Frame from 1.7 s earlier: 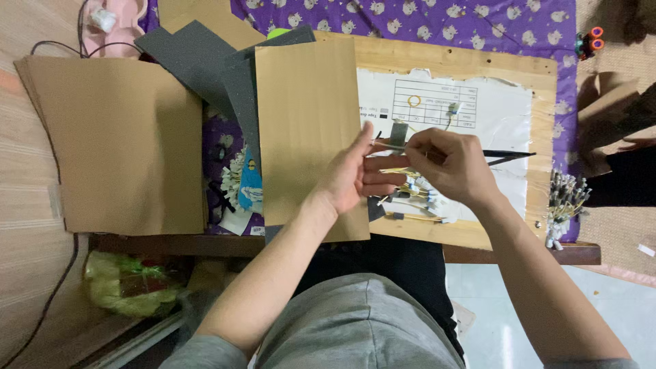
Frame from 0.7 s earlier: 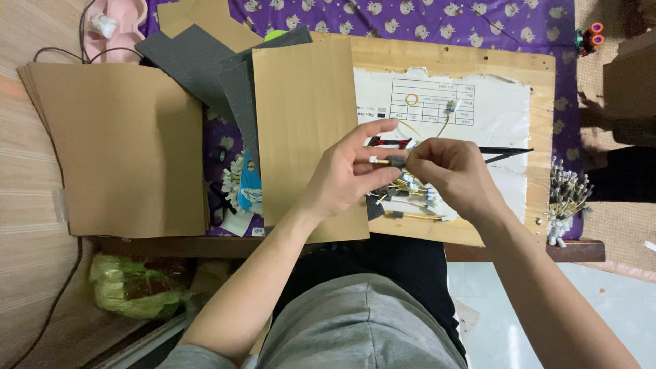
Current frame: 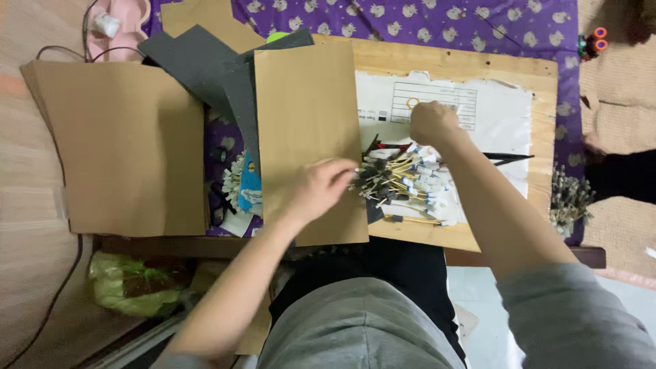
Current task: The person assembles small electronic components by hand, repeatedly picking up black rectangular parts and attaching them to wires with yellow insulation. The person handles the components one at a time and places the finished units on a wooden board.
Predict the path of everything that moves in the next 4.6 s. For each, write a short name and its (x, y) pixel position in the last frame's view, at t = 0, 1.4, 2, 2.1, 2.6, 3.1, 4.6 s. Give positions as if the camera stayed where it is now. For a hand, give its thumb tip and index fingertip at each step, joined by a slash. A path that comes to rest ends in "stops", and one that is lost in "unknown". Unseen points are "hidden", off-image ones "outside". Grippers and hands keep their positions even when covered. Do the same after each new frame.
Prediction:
yellow wire with white connectors: (418, 133) (388, 138) (401, 147) (400, 148) (386, 126) (410, 124) (398, 151)
black rectangular foam piece: hidden (355, 183) (389, 156) (389, 156) (396, 134) (402, 135) (395, 151)
left hand: (353, 175)/(357, 169) (345, 186)/(348, 170) (381, 161)/(379, 161) (379, 161)/(380, 160) (377, 148)/(389, 170) (393, 137)/(399, 120) (389, 158)/(399, 129)
right hand: (421, 128)/(421, 126) (396, 145)/(395, 138) (402, 155)/(396, 137) (401, 156)/(396, 137) (412, 127)/(415, 122) (419, 128)/(421, 121) (409, 155)/(410, 146)

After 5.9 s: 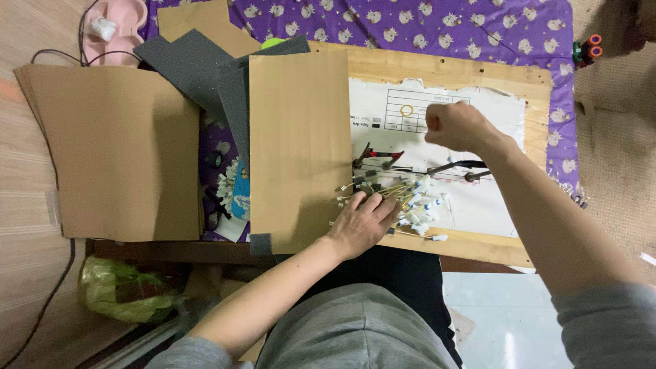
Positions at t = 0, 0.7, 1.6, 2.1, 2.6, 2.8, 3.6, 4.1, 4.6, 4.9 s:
yellow wire with white connectors: hidden (383, 158) (382, 157) (382, 160) (379, 160) (382, 161) (359, 170) (358, 185) (353, 188) (348, 188)
black rectangular foam piece: hidden hidden (262, 251) (380, 171) (383, 169) (382, 169) (375, 170) (374, 173) (371, 188) hidden
left hand: (384, 222)/(397, 205) (284, 218)/(284, 203) (256, 271)/(253, 252) (377, 178)/(376, 177) (375, 168)/(378, 170) (376, 165)/(376, 174) (369, 176)/(359, 138) (351, 163)/(355, 125) (367, 196)/(367, 146) (367, 196)/(367, 161)
right hand: (431, 135)/(436, 130) (385, 158)/(386, 155) (397, 164)/(398, 152) (396, 166)/(392, 159) (393, 166)/(390, 158) (395, 169)/(393, 157) (391, 177)/(391, 172) (389, 185)/(392, 184) (382, 191)/(386, 201) (379, 200)/(377, 196)

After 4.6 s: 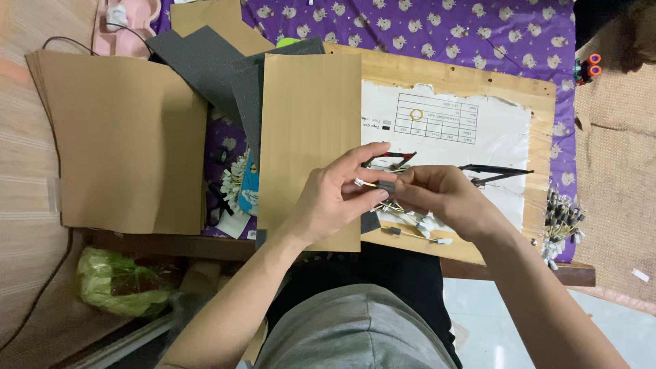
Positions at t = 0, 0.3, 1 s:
left hand: (383, 194)/(386, 144) (383, 194)/(385, 159) (354, 192)/(360, 172)
right hand: (397, 190)/(399, 200) (393, 199)/(390, 195) (400, 254)/(384, 176)

